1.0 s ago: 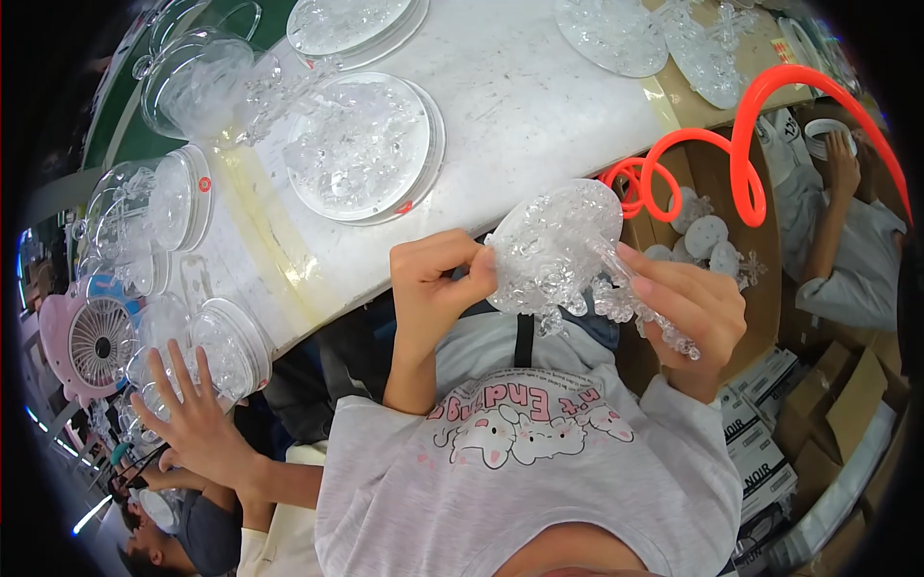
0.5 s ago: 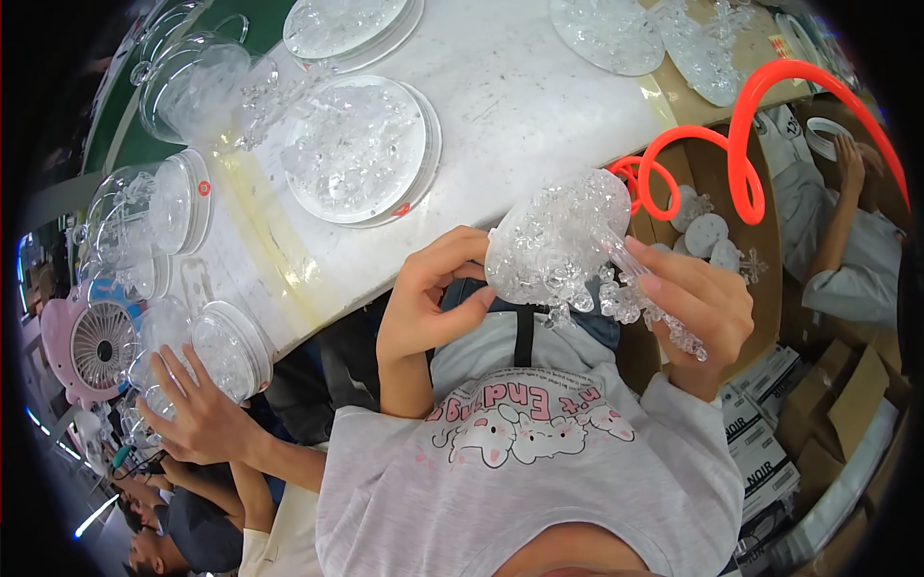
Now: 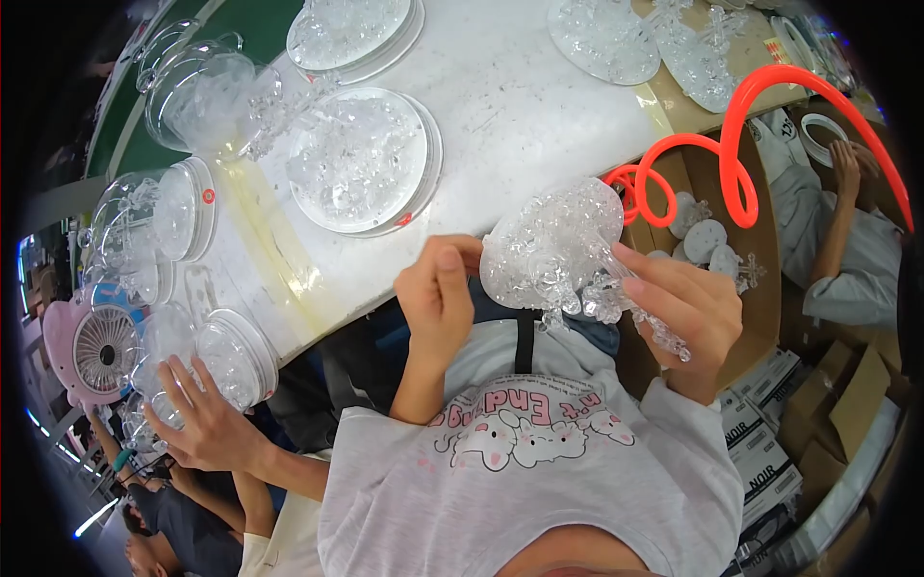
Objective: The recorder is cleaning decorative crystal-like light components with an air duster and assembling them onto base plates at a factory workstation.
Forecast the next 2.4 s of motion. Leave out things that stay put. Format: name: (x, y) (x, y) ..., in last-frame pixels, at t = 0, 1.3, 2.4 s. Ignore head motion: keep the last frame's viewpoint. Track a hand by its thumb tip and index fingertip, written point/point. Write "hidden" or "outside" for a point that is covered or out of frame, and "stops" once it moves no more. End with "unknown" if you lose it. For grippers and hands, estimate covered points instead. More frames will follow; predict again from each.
clear crystal ornament on round plate: (556, 252) (556, 280) (517, 257)
left hand: (468, 242)/(475, 243) (510, 255)/(501, 247) (416, 240)/(475, 202)
right hand: (639, 298)/(632, 274) (607, 329)/(587, 309) unknown

